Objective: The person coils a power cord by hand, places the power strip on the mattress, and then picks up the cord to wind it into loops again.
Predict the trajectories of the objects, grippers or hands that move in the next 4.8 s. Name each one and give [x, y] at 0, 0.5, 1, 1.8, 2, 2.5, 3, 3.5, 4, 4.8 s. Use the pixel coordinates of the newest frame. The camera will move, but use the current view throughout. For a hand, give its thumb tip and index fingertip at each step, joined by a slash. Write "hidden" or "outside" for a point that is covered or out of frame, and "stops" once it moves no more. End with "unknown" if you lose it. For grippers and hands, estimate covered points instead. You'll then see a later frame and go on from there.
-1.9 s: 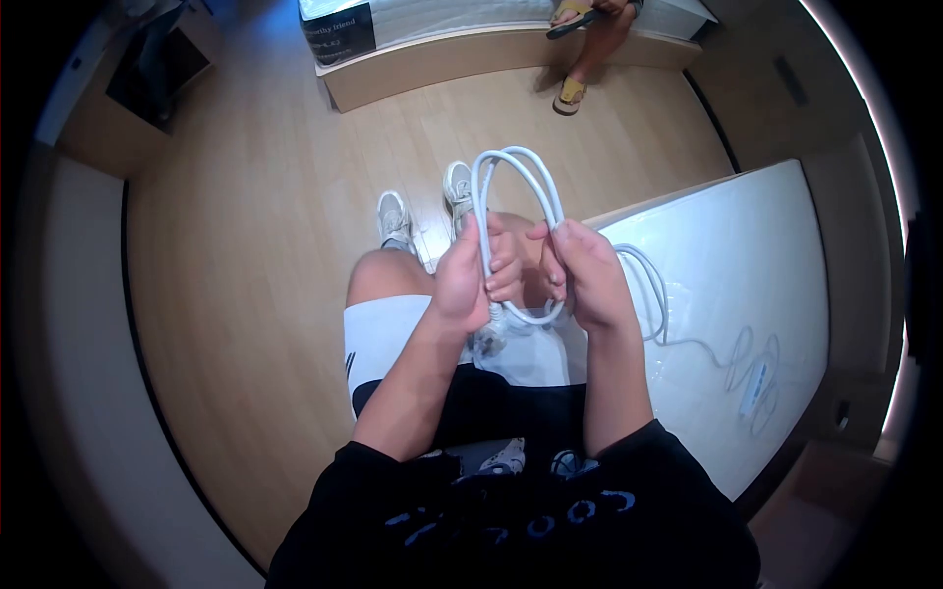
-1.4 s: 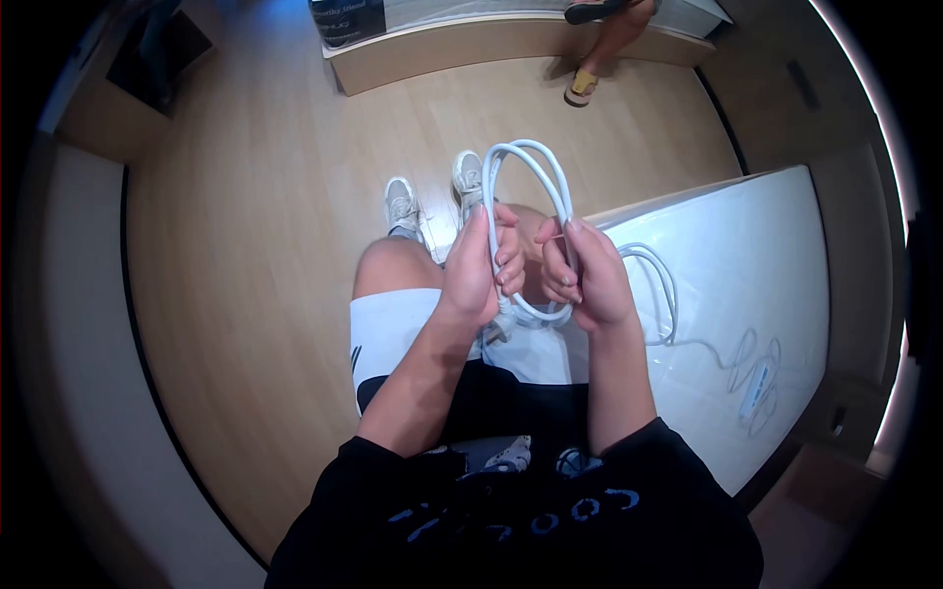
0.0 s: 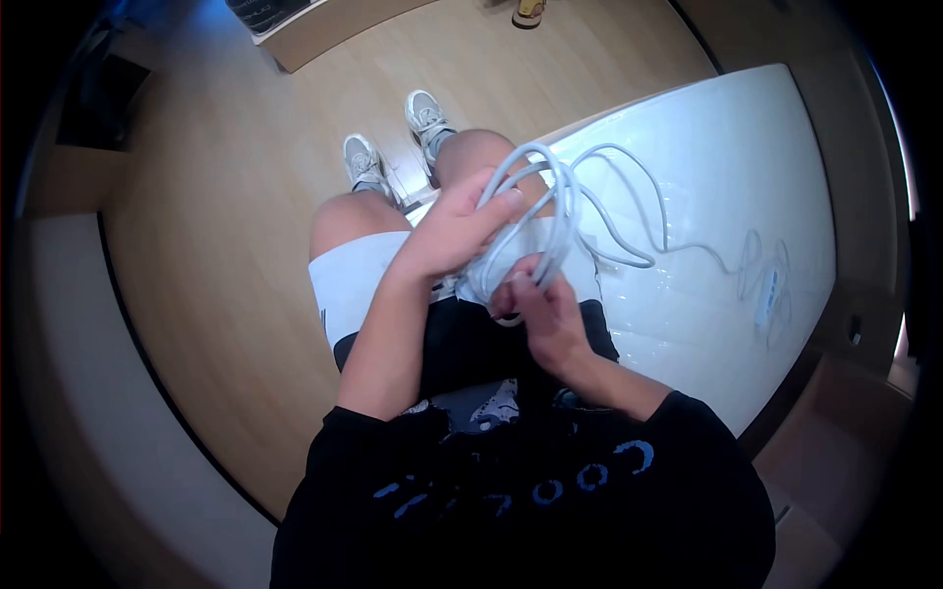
white power strip cord: [528, 224] [563, 252] [556, 246] [546, 230] [539, 244] [492, 259] [458, 237] [426, 281] [466, 293] [522, 188]
left hand: [513, 197]/[521, 200] [547, 235]/[535, 217] [541, 219]/[532, 208] [520, 218]/[530, 189] [516, 216]/[523, 187] [504, 216]/[497, 194] [505, 189]/[511, 201] [425, 204]/[469, 225] [488, 247]/[522, 251] [448, 196]/[497, 189]
right hand: [515, 276]/[508, 284] [573, 269]/[562, 282] [598, 298]/[607, 282] [599, 250]/[580, 232] [579, 266]/[533, 268] [518, 324]/[492, 316] [430, 319]/[430, 321] [505, 264]/[533, 185] [515, 274]/[505, 231] [537, 203]/[531, 206]

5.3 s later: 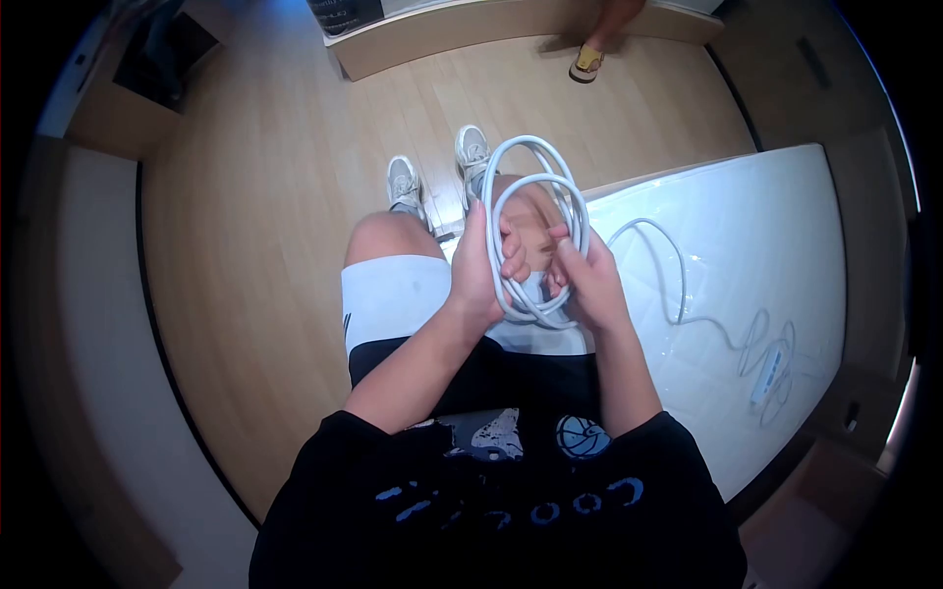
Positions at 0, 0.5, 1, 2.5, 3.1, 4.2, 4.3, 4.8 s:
white power strip cord: [535, 231] [556, 243] [560, 253] [519, 236] [526, 241] [530, 226] [527, 226] [513, 224]
left hand: [476, 204]/[501, 228] [528, 224]/[511, 200] [513, 216]/[515, 200] [447, 197]/[475, 215] [461, 196]/[481, 192] [529, 235]/[537, 249] [517, 233]/[525, 249] [495, 213]/[506, 231]
right hand: [563, 239]/[551, 234] [613, 215]/[571, 235] [615, 227]/[585, 250] [557, 186]/[534, 224] [557, 192]/[542, 234] [578, 199]/[546, 212] [578, 200]/[545, 214] [558, 210]/[539, 225]

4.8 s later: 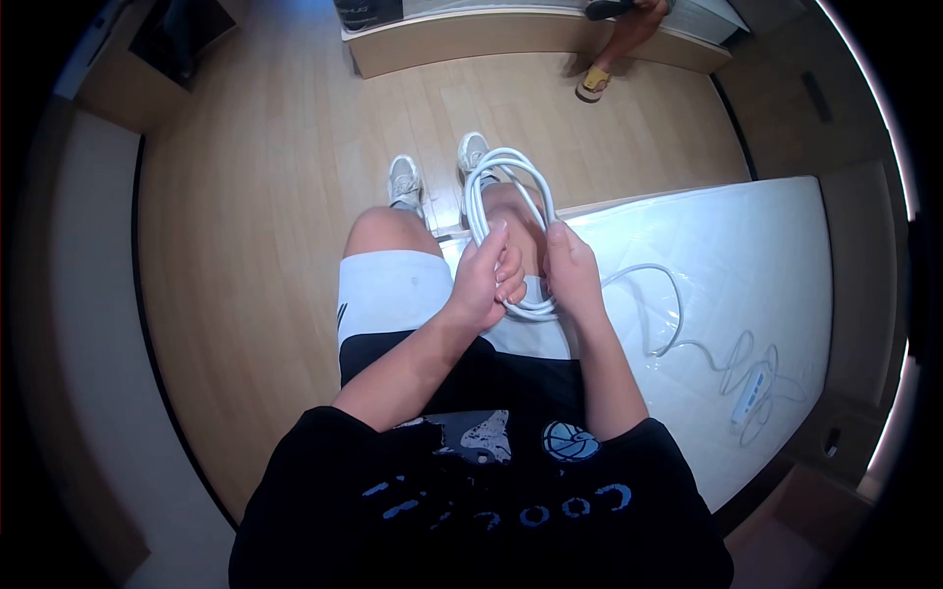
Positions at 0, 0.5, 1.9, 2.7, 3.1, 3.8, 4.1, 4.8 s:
white power strip cord: [511, 233] [507, 240] [554, 315] [552, 314] [555, 302] [505, 257] [475, 256] [460, 260]
left hand: [496, 222]/[504, 240] [517, 261]/[540, 247] [544, 337]/[555, 309] [547, 349]/[567, 301] [552, 338]/[565, 281] [520, 283]/[496, 214] [518, 305]/[502, 214] [467, 297]/[502, 226]
right hand: [555, 223]/[536, 236] [548, 235]/[526, 247] [596, 305]/[590, 298] [601, 293]/[583, 288] [607, 284]/[588, 279] [590, 305]/[578, 295] [528, 306]/[516, 272] [481, 308]/[461, 270]

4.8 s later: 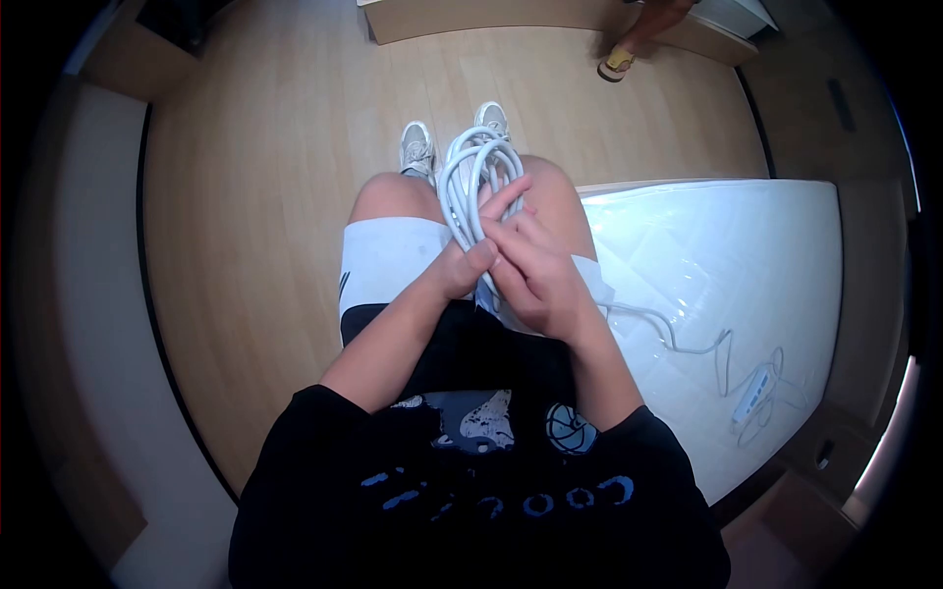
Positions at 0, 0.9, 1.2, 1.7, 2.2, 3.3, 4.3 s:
white power strip cord: [480, 211] [284, 200] [431, 219] [554, 281] [561, 269] [579, 242] [492, 230]
left hand: [488, 249]/[525, 183] [218, 249]/[253, 118] [461, 310]/[473, 190] [526, 315]/[569, 279] [527, 304]/[578, 266] [562, 290]/[591, 222] [516, 301]/[539, 197]
right hand: [500, 265]/[481, 221] [589, 291]/[587, 277] [570, 268]/[573, 258] [617, 282]/[610, 270] [622, 299]/[617, 288] [643, 278]/[624, 260] [518, 268]/[517, 221]

